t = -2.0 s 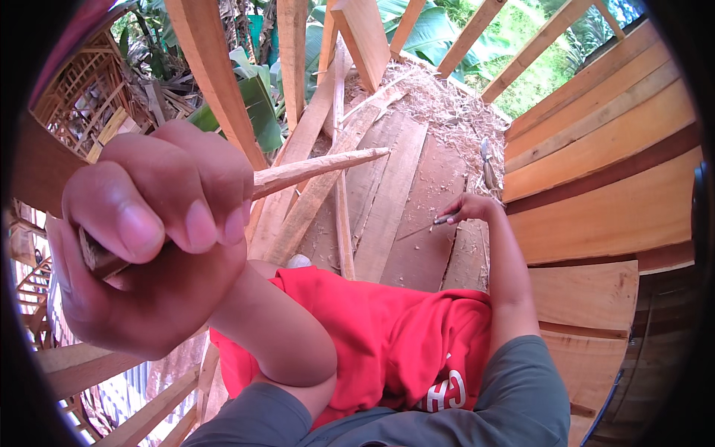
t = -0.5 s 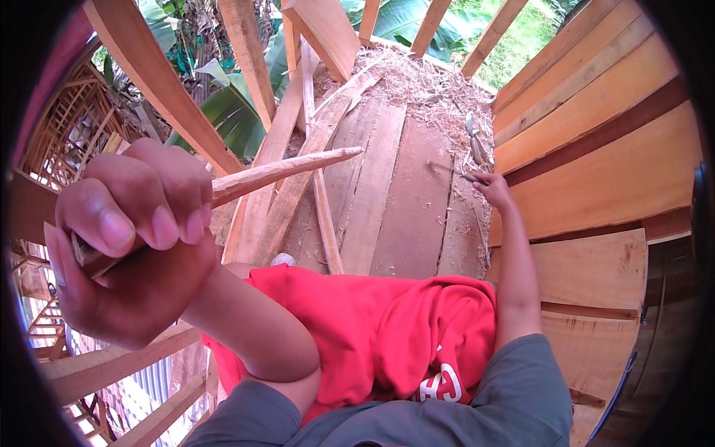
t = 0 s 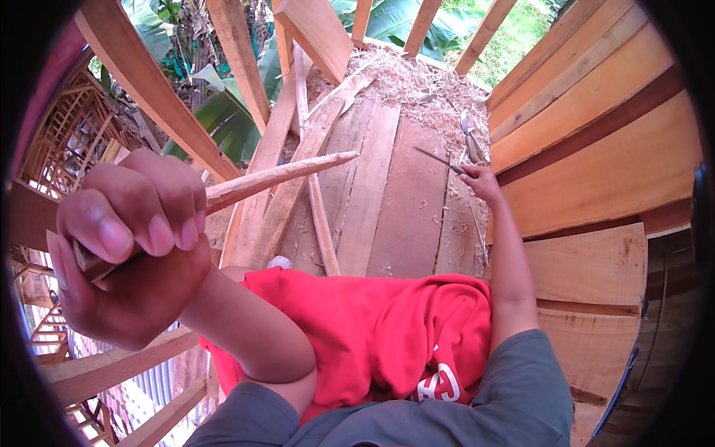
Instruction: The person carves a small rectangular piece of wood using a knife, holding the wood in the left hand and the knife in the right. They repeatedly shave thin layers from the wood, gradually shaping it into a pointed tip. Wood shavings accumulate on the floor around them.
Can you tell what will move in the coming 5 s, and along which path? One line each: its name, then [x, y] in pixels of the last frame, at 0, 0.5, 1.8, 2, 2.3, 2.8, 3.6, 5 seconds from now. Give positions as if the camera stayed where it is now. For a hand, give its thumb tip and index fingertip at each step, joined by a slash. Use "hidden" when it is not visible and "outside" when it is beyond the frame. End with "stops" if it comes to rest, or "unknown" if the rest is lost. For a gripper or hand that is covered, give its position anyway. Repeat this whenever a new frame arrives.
tapered wooden stick: [229, 193] [231, 191] [252, 193] [256, 190] [247, 198] [323, 213] [340, 250] [429, 189]
thin-bladed carving knife: [447, 164] [428, 177] [437, 161] [430, 207] [436, 194] [465, 138] [382, 185] [374, 170]
left hand: [61, 254]/[121, 266] [64, 253]/[127, 265] [68, 238]/[146, 268] [73, 234]/[148, 263] [71, 243]/[143, 263] [181, 179]/[285, 196] [305, 163]/[348, 198] [268, 202]/[339, 234]
right hand: [460, 182]/[456, 173] [447, 184]/[444, 185] [453, 177]/[450, 170] [451, 198]/[444, 194] [464, 195]/[457, 190] [462, 162]/[461, 163] [386, 175]/[390, 202] [391, 173]/[380, 196]

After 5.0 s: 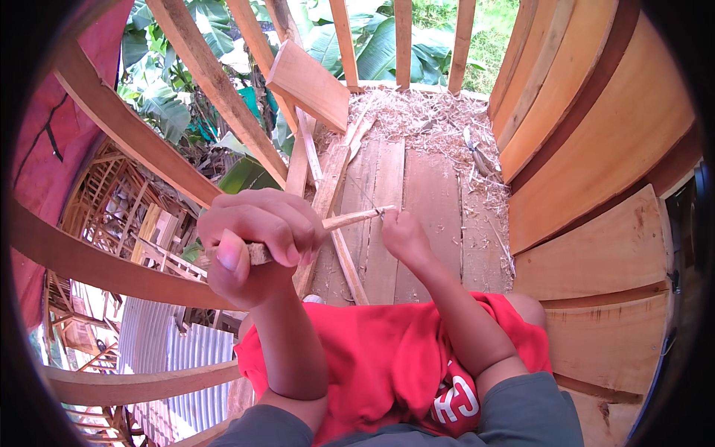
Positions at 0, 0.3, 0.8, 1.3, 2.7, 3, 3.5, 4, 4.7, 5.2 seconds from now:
tapered wooden stick: [326, 225] [314, 221] [324, 221] [315, 225] [308, 223] [298, 238] [298, 237] [296, 238] [293, 240] [293, 244]
thin-bladed carving knife: [375, 208] [375, 210] [378, 204] [378, 207] [376, 202] [366, 216] [368, 214] [365, 216] [357, 214] [344, 222]
left hand: [216, 247]/[278, 262] [204, 251]/[264, 266] [204, 260]/[265, 273] [198, 262]/[257, 273] [208, 252]/[253, 271] [184, 259]/[242, 280] [186, 261]/[238, 283] [188, 264]/[234, 288] [188, 270]/[227, 294] [187, 266]/[227, 293]
right hand: [389, 207]/[388, 229] [390, 209]/[390, 232] [391, 210]/[389, 232] [384, 207]/[383, 232] [395, 204]/[401, 225] [369, 219]/[374, 240] [369, 221]/[375, 236] stops

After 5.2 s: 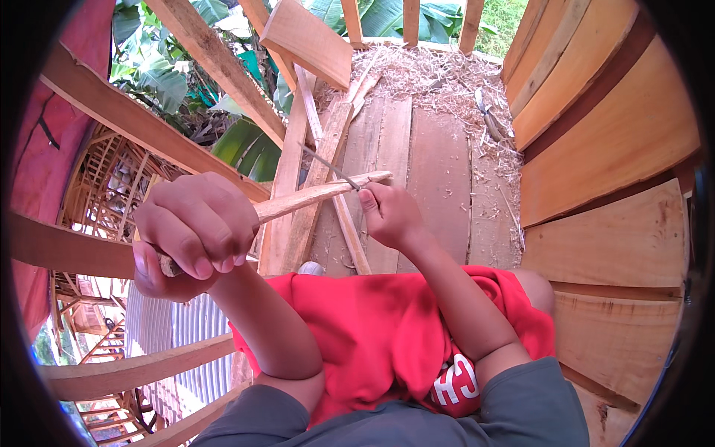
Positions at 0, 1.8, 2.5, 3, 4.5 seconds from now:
tapered wooden stick: [275, 208] [282, 214] [278, 211] [278, 210] [288, 189]
thin-bladed carving knife: [346, 179] [367, 177] [367, 175] [358, 179] [329, 164]
left hand: [146, 244]/[196, 272] [162, 295]/[219, 299] [166, 291]/[226, 301] [169, 295]/[232, 302] [139, 203]/[203, 196]
right hand: [374, 179]/[377, 193] [371, 186]/[383, 207] [376, 181]/[385, 199] [375, 183]/[389, 207] [355, 179]/[367, 206]

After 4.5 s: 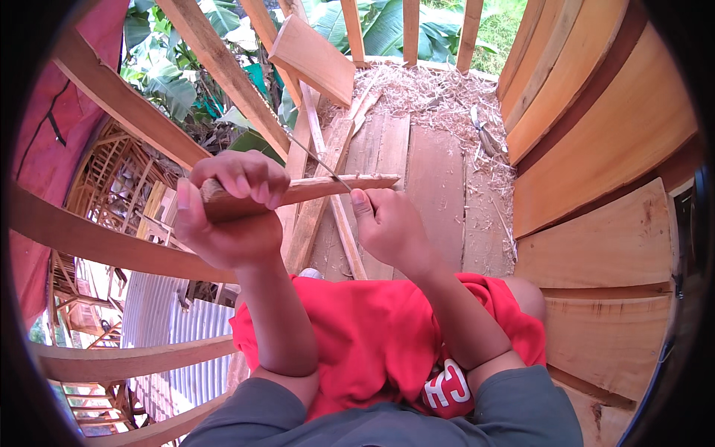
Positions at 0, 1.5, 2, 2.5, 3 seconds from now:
tapered wooden stick: [302, 190] [349, 175] [355, 178] [356, 177] [349, 179]
thin-bladed carving knife: [335, 177] [352, 160] [375, 170] [387, 167] [386, 173]
left hand: [173, 190]/[230, 190] [221, 121]/[275, 127] [211, 126]/[272, 131] [204, 138]/[267, 143] [199, 140]/[262, 145]
right hand: [358, 191]/[368, 217] [373, 172]/[368, 198] [379, 170]/[376, 195] [392, 179]/[388, 206] [391, 176]/[381, 199]

